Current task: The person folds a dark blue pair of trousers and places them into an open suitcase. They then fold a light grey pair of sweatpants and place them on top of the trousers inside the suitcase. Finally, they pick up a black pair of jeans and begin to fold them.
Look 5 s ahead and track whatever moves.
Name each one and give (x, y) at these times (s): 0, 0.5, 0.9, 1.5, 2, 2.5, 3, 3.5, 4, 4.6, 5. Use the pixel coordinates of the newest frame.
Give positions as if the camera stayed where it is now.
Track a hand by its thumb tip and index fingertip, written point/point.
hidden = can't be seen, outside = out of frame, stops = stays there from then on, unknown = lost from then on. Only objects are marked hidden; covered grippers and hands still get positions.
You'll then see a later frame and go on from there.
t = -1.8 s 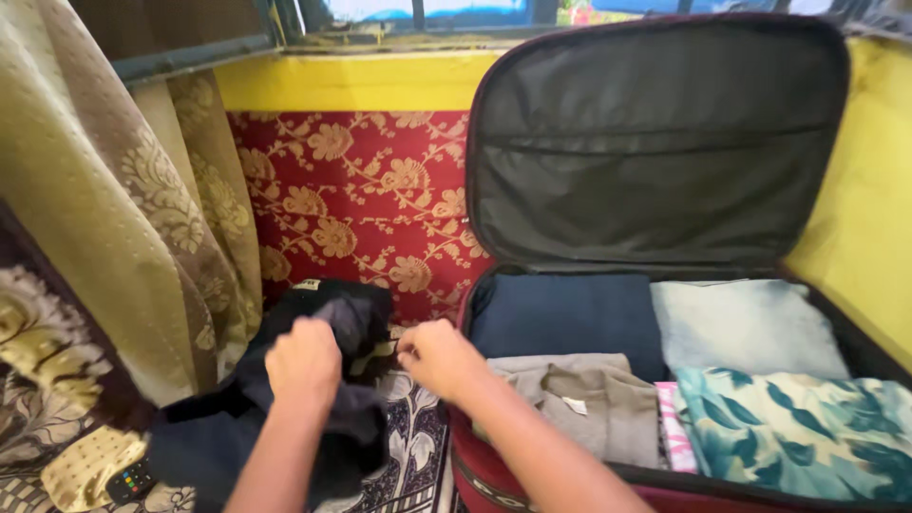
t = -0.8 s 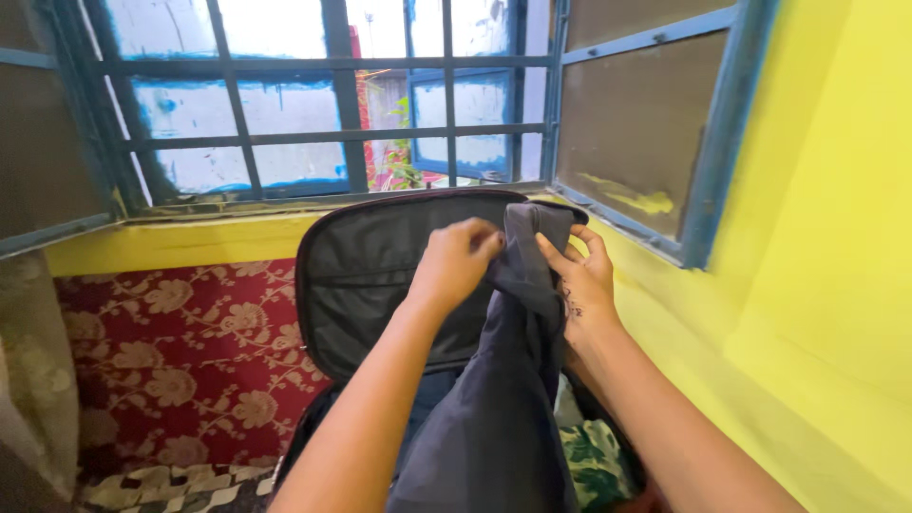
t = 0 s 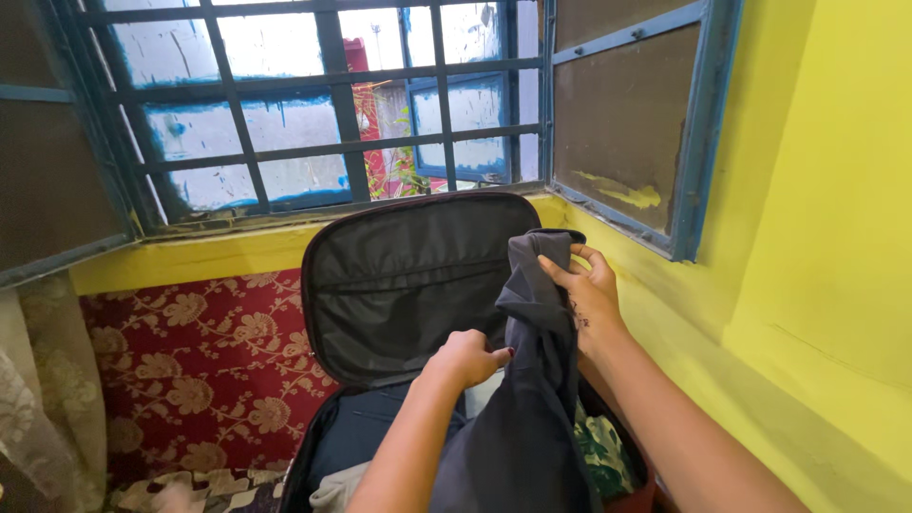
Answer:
black drawstring jeans: (527, 413) (521, 419) (512, 426) (519, 429) (519, 432) (524, 436) (543, 408) (534, 389) (477, 336) (494, 389) (513, 434)
left hand: (512, 354)/(487, 363) (492, 376)/(464, 381) (494, 377)/(473, 381) (496, 384)/(472, 384) (498, 395)/(478, 402) (488, 330)/(468, 334) (503, 334)/(471, 277) (516, 381)/(518, 355) (420, 224)/(413, 218) (460, 259)/(459, 249) (514, 314)/(520, 302)
right hand: (544, 259)/(562, 247) (523, 261)/(540, 244) (514, 266)/(531, 249) (520, 270)/(536, 254) (525, 271)/(540, 254) (516, 252)/(517, 273) (551, 303)/(529, 295) (549, 278)/(530, 265) (600, 213)/(557, 242) (581, 228)/(542, 293) (531, 278)/(527, 315)

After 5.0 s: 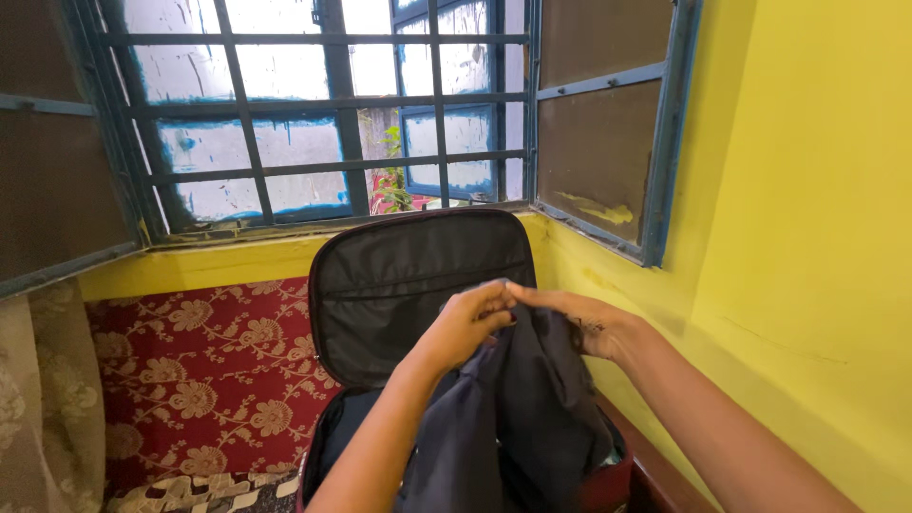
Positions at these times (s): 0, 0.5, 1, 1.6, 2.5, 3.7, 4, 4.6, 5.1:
black drawstring jeans: (506, 413) (511, 373) (490, 376) (488, 239) outside (537, 1) (575, 12) (508, 67) (560, 83)
left hand: (507, 317)/(512, 307) (445, 313)/(406, 278) (440, 252)/(438, 250) (478, 96)/(452, 60) outside outside outside outside (309, 41)/(304, 47)
right hand: (520, 288)/(516, 319) (548, 310)/(530, 276) (537, 310)/(532, 284) (501, 38)/(506, 28) outside outside outside outside outside

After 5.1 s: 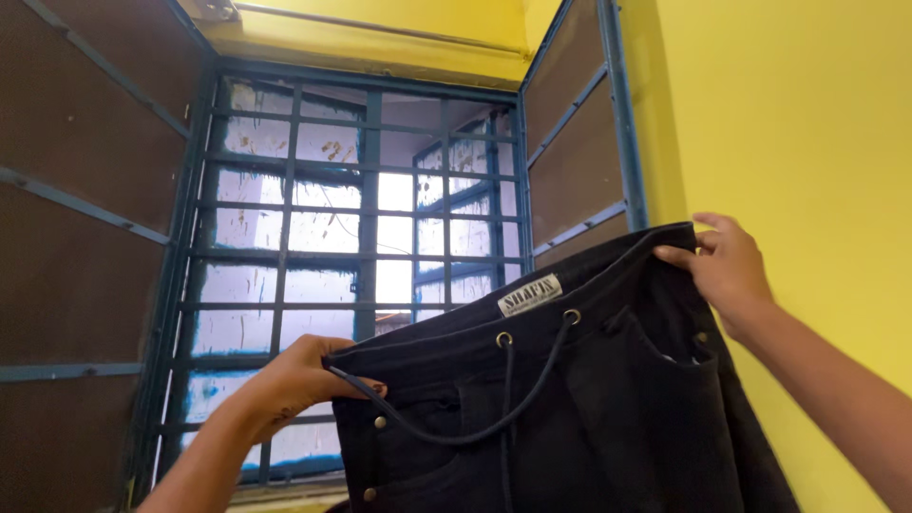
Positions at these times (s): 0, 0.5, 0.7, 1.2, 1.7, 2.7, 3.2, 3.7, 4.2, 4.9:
black drawstring jeans: (570, 413) (462, 314) (439, 369) (456, 373) (449, 391) (459, 379) (502, 332) (523, 317) (491, 325) (403, 424)
left hand: (380, 385)/(373, 379) (337, 225)/(331, 224) (337, 288)/(324, 291) (405, 255)/(385, 253) (433, 270)/(419, 283) (439, 306)/(440, 288) (463, 356)/(441, 347) (436, 416)/(425, 404) (368, 388)/(366, 371) (250, 476)/(245, 457)
right hand: (659, 251)/(681, 223) (593, 201)/(598, 195) (541, 280)/(552, 279) (478, 245)/(488, 254) (443, 260)/(443, 279) (451, 344)/(446, 286) (482, 264)/(492, 234) (512, 233)/(523, 210) (520, 225)/(538, 207) (490, 300)/(511, 283)

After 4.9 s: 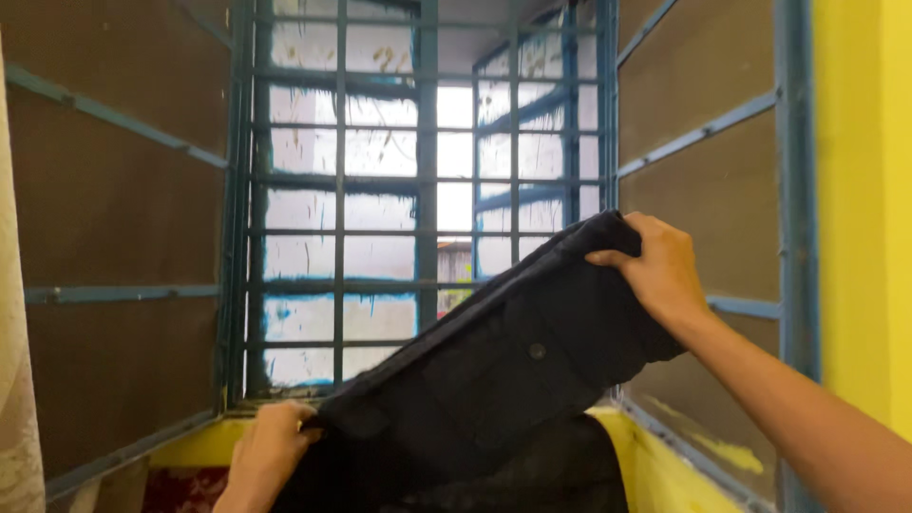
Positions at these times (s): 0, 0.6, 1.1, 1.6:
black drawstring jeans: (477, 392) outside outside outside
left hand: (319, 428)/(313, 408) outside/(322, 505) outside outside
right hand: (587, 256)/(614, 235) (608, 476)/(600, 449) outside outside

